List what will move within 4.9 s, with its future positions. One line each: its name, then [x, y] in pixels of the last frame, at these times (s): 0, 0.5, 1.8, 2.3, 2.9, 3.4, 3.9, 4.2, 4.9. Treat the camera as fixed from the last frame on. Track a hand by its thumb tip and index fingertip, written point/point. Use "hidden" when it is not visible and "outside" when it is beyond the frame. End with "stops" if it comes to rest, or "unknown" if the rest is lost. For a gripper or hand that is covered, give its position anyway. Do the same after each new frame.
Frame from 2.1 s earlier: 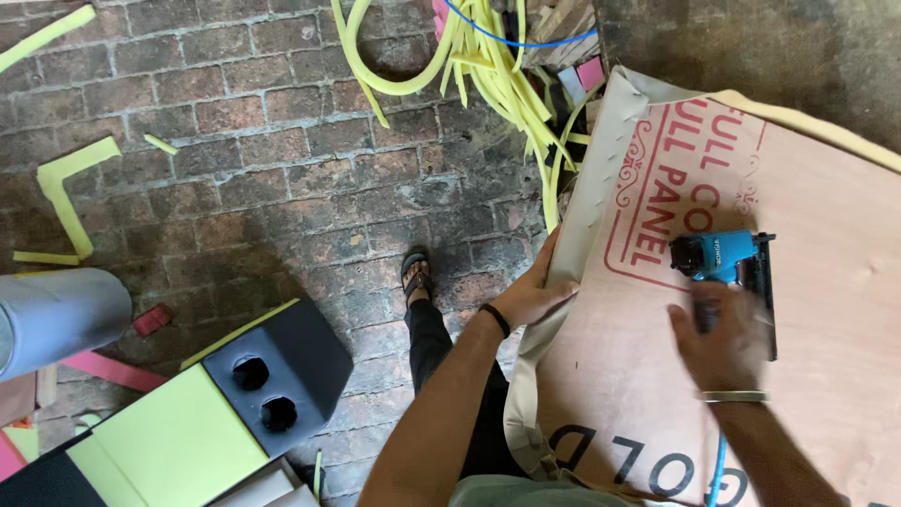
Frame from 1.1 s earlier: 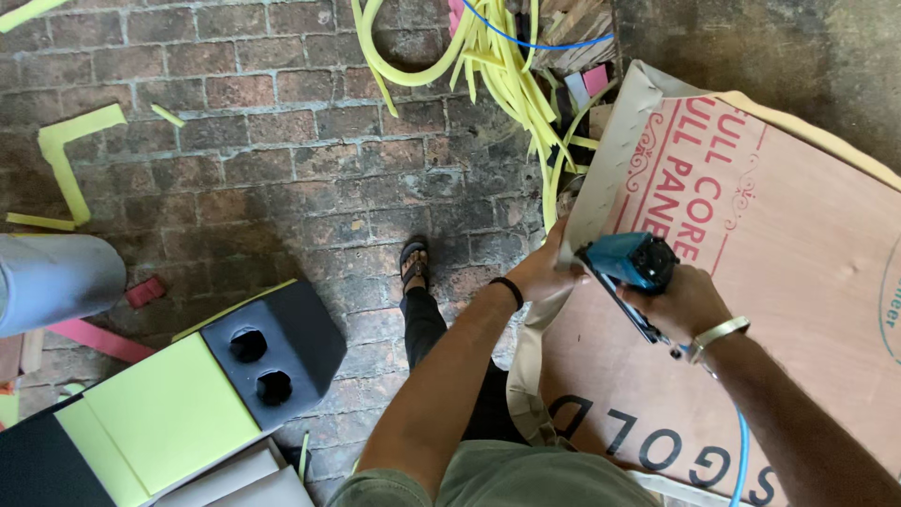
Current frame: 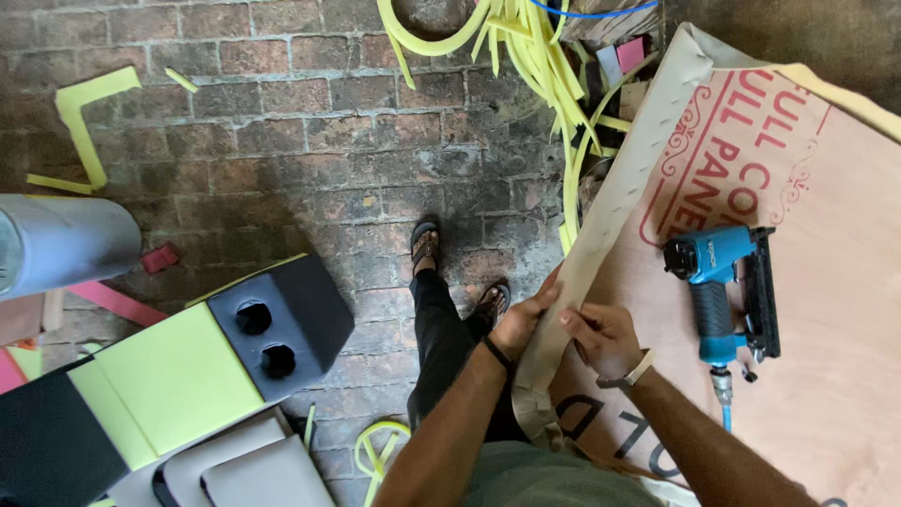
blue pneumatic staple gun: [722, 286] [729, 261] [630, 338] [623, 371] [630, 370] [674, 345] [632, 344] [629, 343] [665, 429]
plywood panel upholstered in beige fabric: [767, 310] [778, 327] [793, 328] [806, 329] [801, 334] [781, 325] [802, 336] [784, 335] [780, 295]
left hand: [554, 287]/[571, 261] [585, 306]/[574, 243] [576, 378]/[560, 298] [582, 375]/[560, 299] [578, 393]/[559, 306] [556, 383]/[545, 306] [582, 185]/[589, 152] [683, 96]/[704, 28] [494, 314]/[478, 291]
right hand: [569, 315]/[572, 340] [682, 305]/[754, 259] [628, 369]/[652, 367] [629, 391]/[641, 381] [629, 398]/[650, 394] [657, 366]/[682, 378] [614, 365]/[627, 354] [611, 376]/[621, 345] [628, 433]/[639, 444]

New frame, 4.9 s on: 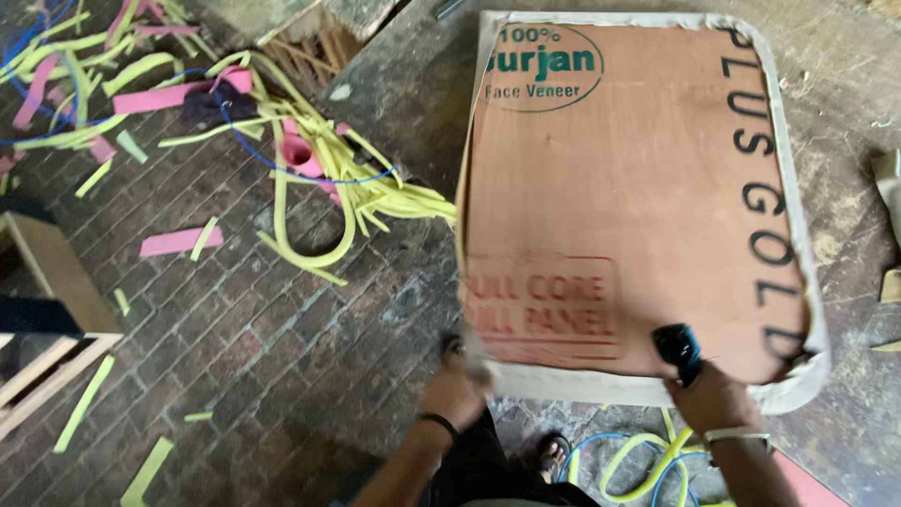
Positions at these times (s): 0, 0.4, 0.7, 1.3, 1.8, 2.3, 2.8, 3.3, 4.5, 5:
blue pneumatic staple gun: [677, 351] [663, 354] [648, 347] [636, 213] [606, 220] [606, 220] [656, 206] [646, 191] [476, 194] [503, 196]
plywood panel upholstered in beige fabric: [633, 204] [665, 223] [652, 229] [592, 253] [542, 229] [538, 216] [572, 225] [572, 229] [572, 225] [555, 224]
left hand: [492, 382]/[472, 376] [506, 261]/[492, 264] [499, 215]/[489, 229] [462, 373]/[469, 394] [402, 244]/[425, 228] [407, 244]/[395, 223] [420, 233]/[386, 218] [427, 219]/[383, 200] [421, 256]/[438, 232] [434, 263]/[465, 257]
right hand: [668, 378]/[690, 378] [657, 382]/[674, 367] [641, 375]/[658, 358] [640, 243]/[648, 202] [386, 254]/[410, 264] [415, 244]/[432, 253] [651, 219]/[665, 210] [638, 223]/[664, 221] [490, 207]/[492, 175] [439, 270]/[457, 281]

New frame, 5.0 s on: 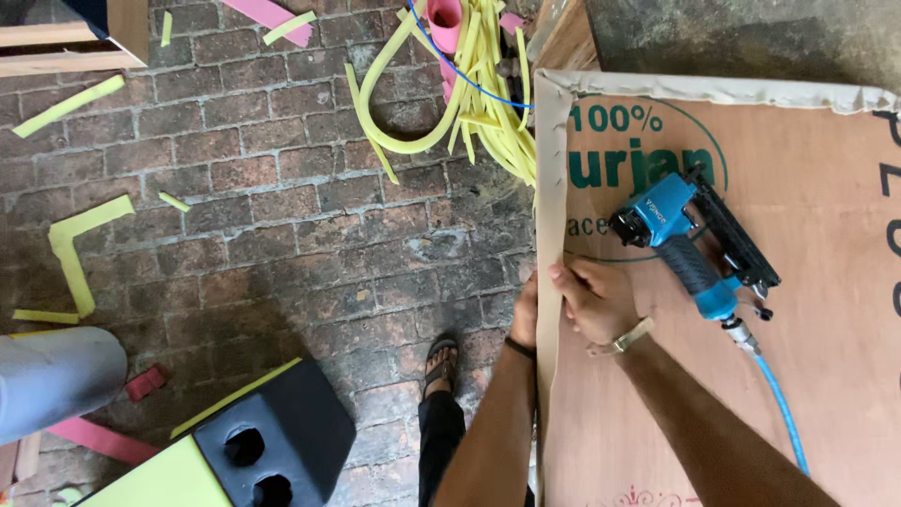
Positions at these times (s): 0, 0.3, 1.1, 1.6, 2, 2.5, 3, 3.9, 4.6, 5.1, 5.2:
blue pneumatic staple gun: [691, 244] [691, 244] [638, 212] [620, 239] [687, 279] [695, 313] [695, 313] [680, 257] [619, 302] [696, 351] [707, 368]
plywood panel upholstered in beige fabric: [732, 324] [739, 329] [747, 326] [745, 321] [753, 328] [756, 336] [763, 330] [746, 339] [745, 345] [745, 329] [746, 322]
left hand: [538, 249]/[576, 269] [556, 270]/[533, 229] [580, 256]/[538, 195] [588, 263]/[538, 197] [532, 283]/[560, 264] [505, 321]/[567, 308] [552, 300]/[578, 300] [587, 305]/[541, 244] [595, 318]/[541, 248] [545, 361]/[579, 362] [556, 373]/[588, 369]
right hand: [550, 268]/[558, 293] [557, 277]/[555, 293] [626, 230]/[644, 213] [607, 261]/[627, 238] [672, 307]/[699, 269] [549, 310]/[564, 339] [568, 311]/[578, 338] [676, 292]/[715, 251] [607, 323]/[639, 310] [677, 376]/[707, 334] [646, 382]/[667, 350]

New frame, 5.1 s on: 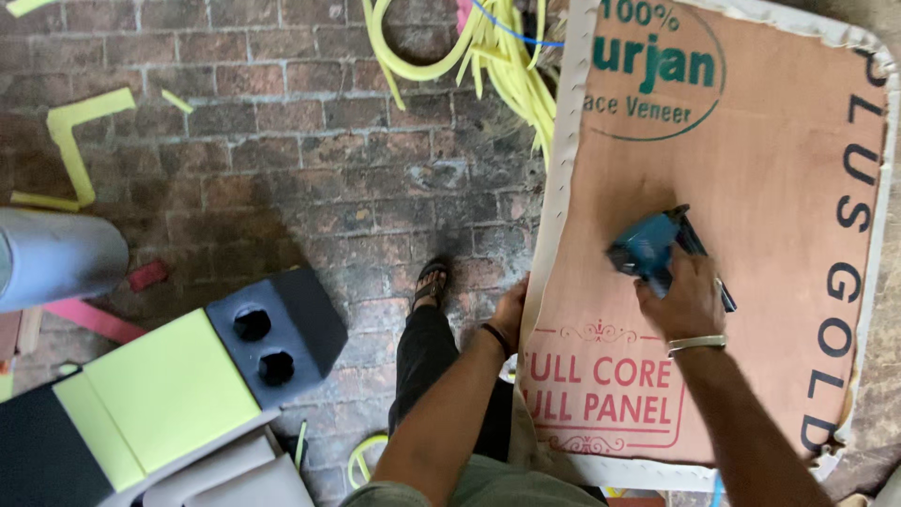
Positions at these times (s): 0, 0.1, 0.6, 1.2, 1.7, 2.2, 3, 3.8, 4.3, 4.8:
blue pneumatic staple gun: [662, 253] [668, 261] [668, 261] [651, 239] [588, 217] [638, 253] [763, 369] [865, 346] stops
plywood panel upholstered in beige fabric: [704, 246] [706, 242] [707, 237] [705, 236] [703, 238] [700, 218] outside outside outside outside
left hand: [532, 268]/[560, 273] [540, 279]/[568, 279] [542, 247]/[567, 272] [556, 262]/[527, 204] [560, 256]/[533, 200] [563, 226]/[541, 160] outside outside outside outside
right hand: [642, 279]/[672, 245] [616, 278]/[638, 253] [553, 263]/[562, 288] [629, 275]/[669, 225] [587, 236]/[613, 229] [620, 264]/[637, 278] [738, 373]/[773, 374] outside outside [768, 214]/[763, 219]

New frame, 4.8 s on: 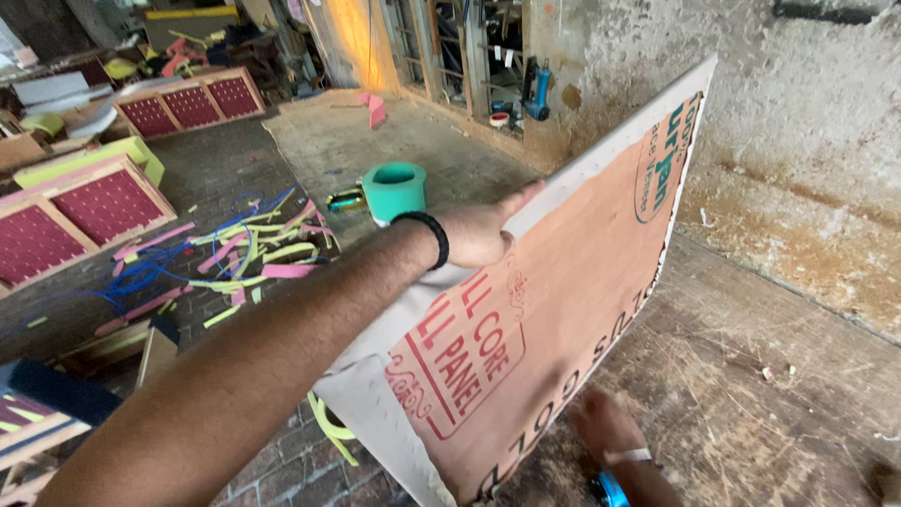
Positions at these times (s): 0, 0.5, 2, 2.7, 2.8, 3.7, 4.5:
blue pneumatic staple gun: [610, 490] [634, 495] [522, 346] [544, 313] [538, 322] [495, 385] [510, 397]
left hand: [506, 241]/[535, 181] [506, 242]/[521, 174] [445, 235]/[478, 228] [457, 293]/[463, 222] [458, 299]/[465, 222] [385, 392]/[415, 276] [417, 408]/[411, 326]
right hand: [565, 406]/[579, 408] [614, 498]/[631, 498] [520, 373]/[518, 344] [540, 333]/[538, 311] [534, 338]/[532, 318] [494, 418]/[498, 349] [504, 433]/[509, 384]

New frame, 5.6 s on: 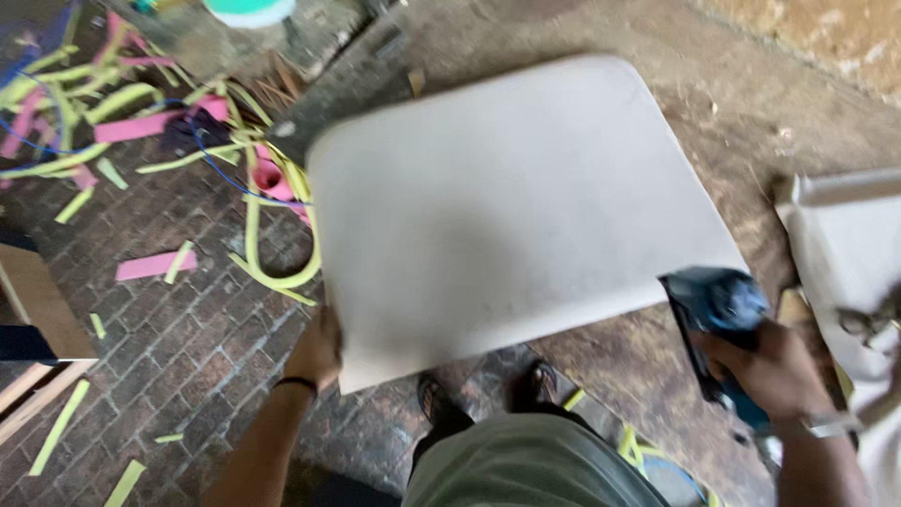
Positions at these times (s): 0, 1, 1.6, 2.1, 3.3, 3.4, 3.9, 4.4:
blue pneumatic staple gun: [718, 331] [726, 193] [738, 209] [738, 209] hidden hidden hidden hidden
plywood panel upholstered in beige fabric: [507, 218] [512, 214] [525, 211] [525, 211] [493, 144] [493, 144] [526, 201] [523, 208]
left hand: [334, 327]/[328, 299] [468, 360]/[447, 307] [469, 303]/[451, 272] [424, 177]/[405, 147] [334, 75]/[334, 100] [357, 72]/[360, 86] [499, 167]/[496, 115] [473, 208]/[463, 164]
right hand: [702, 344]/[719, 356] [710, 208]/[729, 182] [489, 290]/[481, 247] [445, 189]/[443, 146] [432, 78]/[472, 72] [432, 80]/[466, 58] [474, 105]/[482, 111] [454, 138]/[468, 115]

